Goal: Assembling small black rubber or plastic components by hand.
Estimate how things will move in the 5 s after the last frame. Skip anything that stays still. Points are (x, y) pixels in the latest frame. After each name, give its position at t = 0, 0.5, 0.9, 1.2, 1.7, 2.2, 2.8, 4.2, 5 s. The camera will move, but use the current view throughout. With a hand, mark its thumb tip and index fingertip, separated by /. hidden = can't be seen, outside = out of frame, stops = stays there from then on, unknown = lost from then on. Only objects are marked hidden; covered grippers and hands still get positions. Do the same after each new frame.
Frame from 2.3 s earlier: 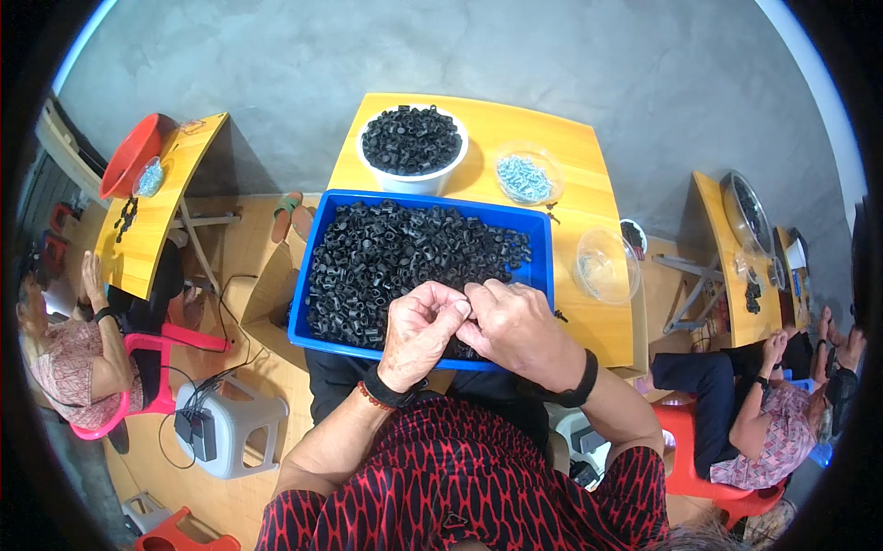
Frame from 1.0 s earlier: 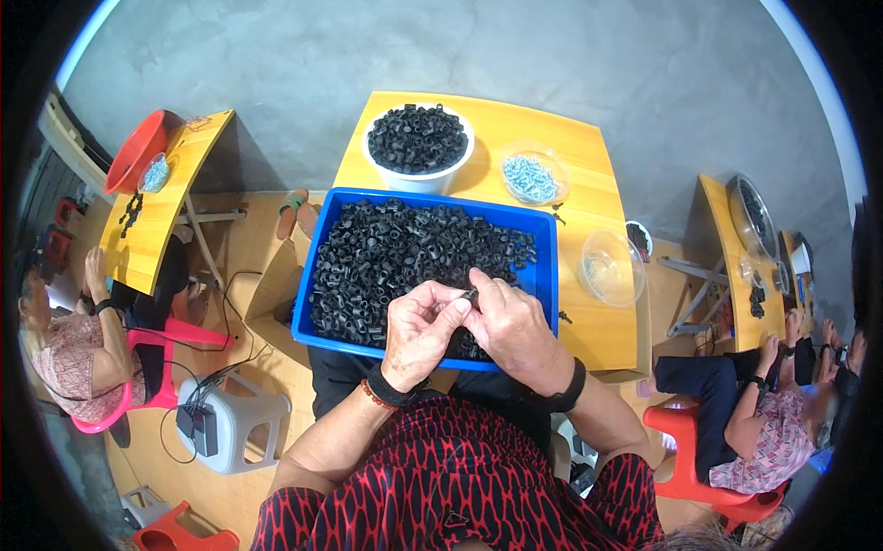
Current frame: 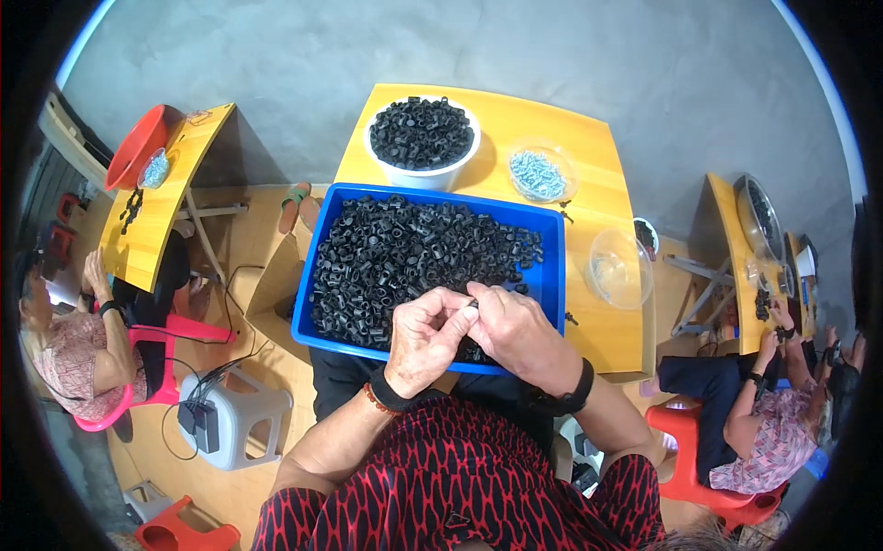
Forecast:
small black plastic clip: (472, 304) (474, 300) (434, 300) (274, 297) hidden hidden hidden hidden hidden
left hand: (473, 313)/(475, 308) (470, 309)/(469, 301) (430, 312)/(425, 289) (267, 304)/(267, 288) (263, 309)/(259, 304) (361, 343)/(357, 324) (493, 321)/(490, 308) stops
right hand: (467, 321)/(477, 283) (475, 314)/(483, 279) (539, 294)/(527, 282) (524, 297)/(523, 293) (522, 282)/(519, 266) (510, 304)/(506, 293) (583, 278)/(583, 271) (517, 306)/(523, 295) (526, 299)/(518, 284)

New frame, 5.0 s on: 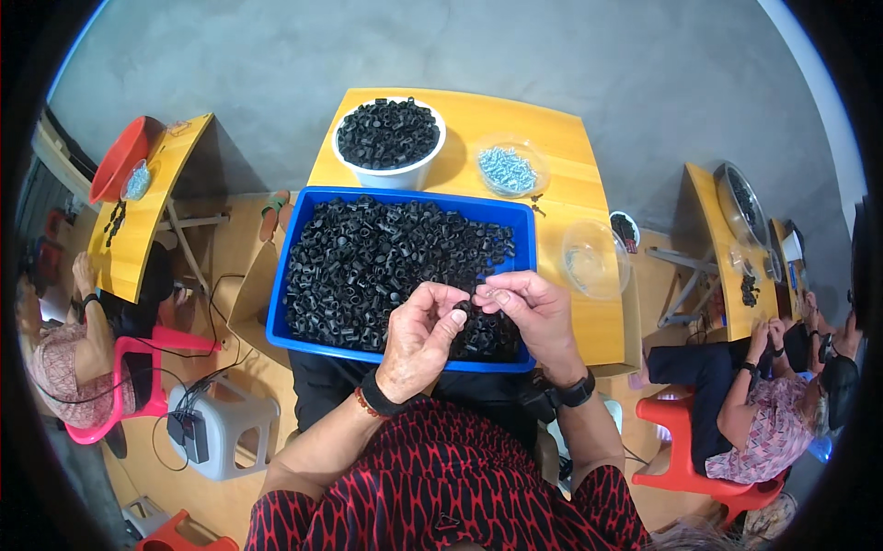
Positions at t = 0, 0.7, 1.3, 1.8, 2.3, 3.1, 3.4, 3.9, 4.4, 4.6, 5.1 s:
small black plastic clip: (464, 309) (466, 310) (462, 309) (466, 309) (465, 310) (463, 310) (450, 301) (443, 298) (447, 298) (454, 302) (457, 305)
left hand: (462, 313)/(464, 300) (463, 317)/(464, 303) (465, 316)/(459, 305) (466, 317)/(462, 306) (466, 316)/(461, 305) (464, 316)/(461, 307) (453, 302)/(447, 286) (447, 303)/(444, 291) (449, 304)/(447, 287) (455, 307)/(452, 292) (463, 312)/(459, 297)
right hand: (496, 293)/(488, 279) (486, 308)/(482, 298) (477, 314)/(472, 301) (480, 312)/(479, 304) (480, 316)/(480, 307) (478, 321)/(477, 310) (525, 271)/(520, 253) (506, 307)/(507, 308) (494, 284)/(496, 268) (484, 286)/(480, 274) (471, 299)/(467, 288)

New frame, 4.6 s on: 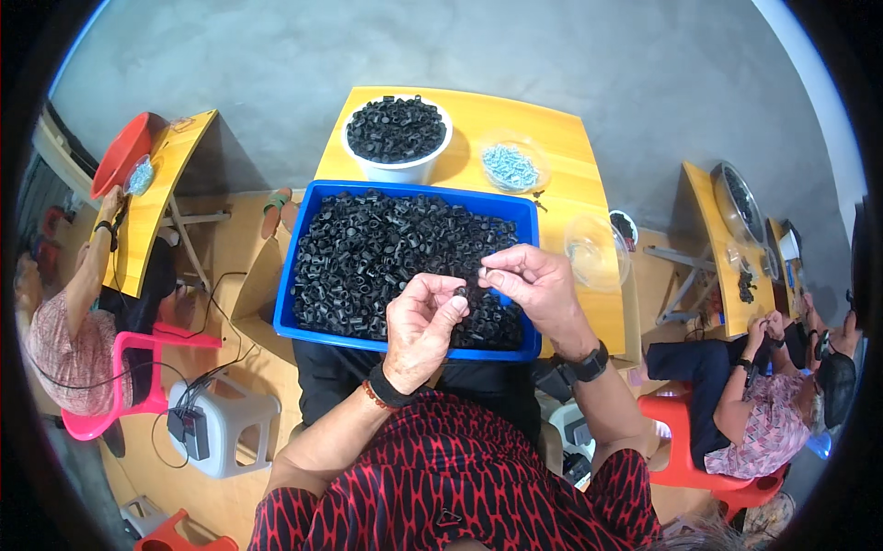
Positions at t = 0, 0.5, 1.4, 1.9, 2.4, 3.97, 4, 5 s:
small black plastic clip: (461, 292) (464, 295) (467, 296) (469, 298) (466, 295) (478, 300) stops
left hand: (462, 297)/(459, 282) (470, 301)/(466, 287) (470, 303)/(465, 293) (468, 306)/(468, 298) (463, 294)/(467, 298) (472, 311)/(468, 310) stops
right hand: (490, 277)/(486, 265) (477, 289)/(473, 279) (479, 295)/(477, 283) (482, 297)/(480, 287) (474, 314)/(470, 288) (477, 318)/(483, 278) (478, 318)/(483, 278) (472, 324)/(475, 288)

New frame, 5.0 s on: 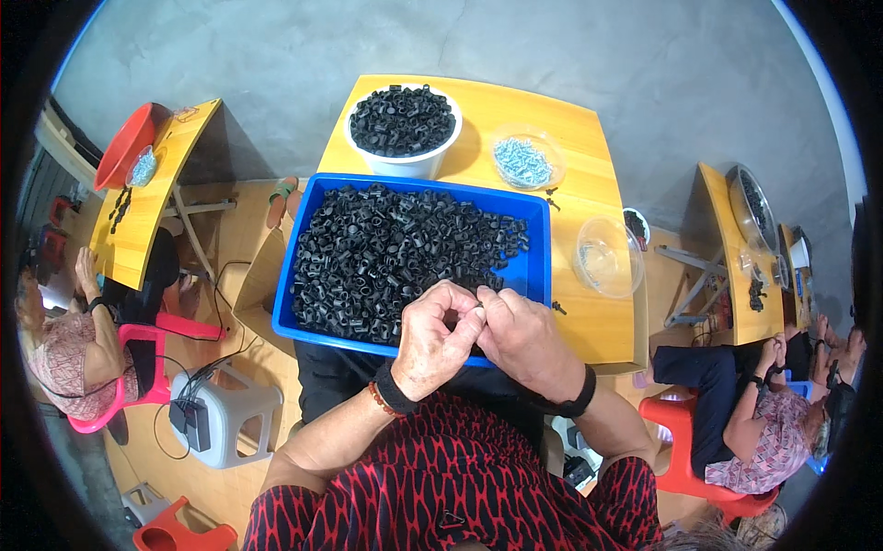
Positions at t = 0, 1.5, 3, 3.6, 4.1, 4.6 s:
small black plastic clip: (481, 306) (476, 329) hidden hidden hidden hidden
left hand: (479, 312)/(474, 314) (471, 335)/(471, 331) (212, 292)/(200, 287) (420, 321)/(423, 304) (471, 312)/(467, 294) (479, 307)/(480, 301)
right hand: (478, 328)/(483, 291) (470, 348)/(478, 325) (530, 261)/(520, 250) (503, 288)/(502, 273) (482, 330)/(471, 307) (591, 261)/(589, 255)

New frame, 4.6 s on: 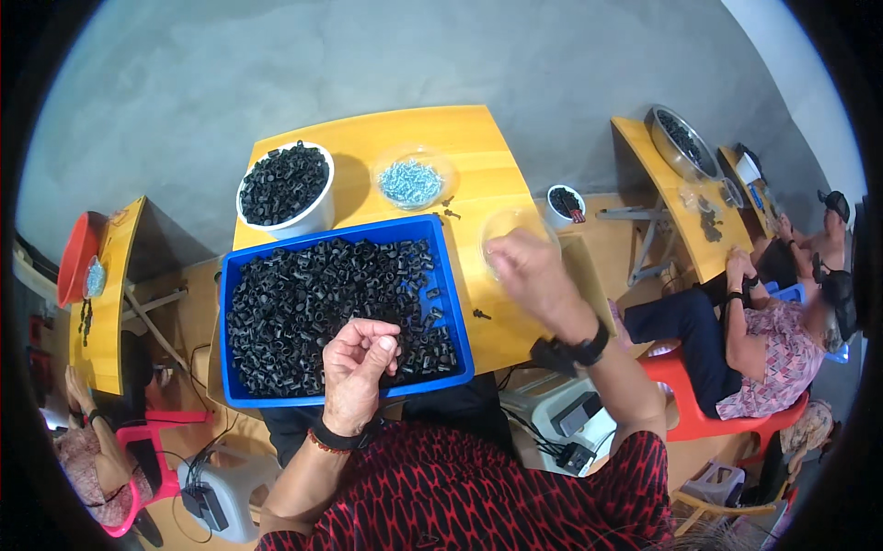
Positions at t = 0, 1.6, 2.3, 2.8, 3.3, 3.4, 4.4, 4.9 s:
small black plastic clip: hidden (400, 330) (398, 328) (400, 330) (382, 333) (374, 335) (339, 325) (342, 324)
left hand: (390, 338)/(391, 332) (395, 330)/(396, 323) (391, 330)/(394, 321) (394, 332)/(394, 325) (378, 338)/(376, 324) (368, 339)/(366, 321) (338, 329)/(337, 319) (342, 328)/(341, 318)
right hand: (497, 260)/(494, 254) (439, 303)/(429, 290) (414, 326)/(407, 315) (415, 330)/(401, 317) (446, 291)/(437, 269) (455, 283)/(448, 264) (434, 303)/(427, 300) (433, 311)/(429, 310)

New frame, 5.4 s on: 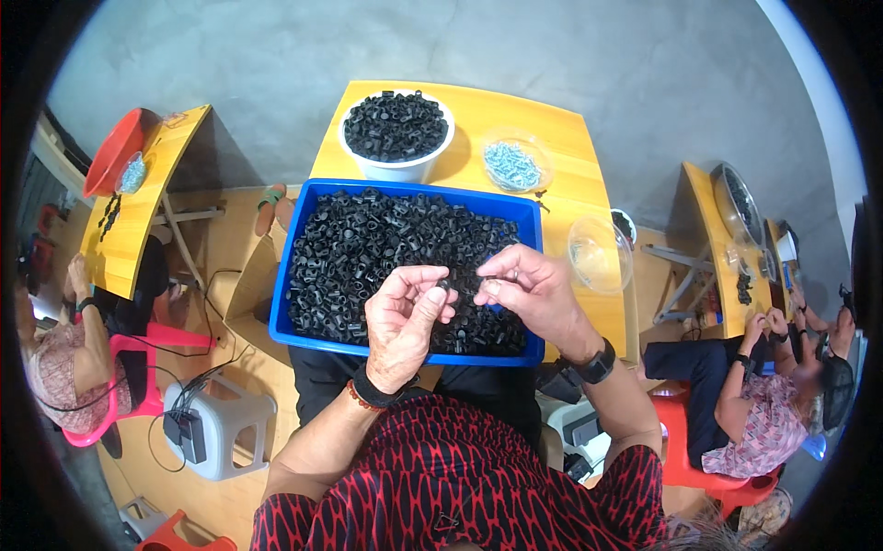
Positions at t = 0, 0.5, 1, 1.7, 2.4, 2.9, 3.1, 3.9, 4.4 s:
small black plastic clip: (443, 285) (459, 291) (458, 288) (459, 290) hidden hidden hidden (466, 295) (465, 299)
left hand: (443, 290)/(442, 273) (458, 296)/(457, 286) (456, 293)/(457, 284) (457, 295)/(455, 287) (456, 294)/(457, 291) (457, 294)/(456, 290) (458, 296)/(457, 294) (460, 305)/(461, 303) (464, 309)/(463, 307)
right hand: (488, 286)/(484, 276) (473, 296)/(472, 280) (472, 290)/(471, 278) (475, 292)/(471, 283) (471, 300)/(466, 289) (455, 315)/(461, 278) (453, 316)/(467, 292) (460, 311)/(470, 278) (462, 317)/(466, 280)

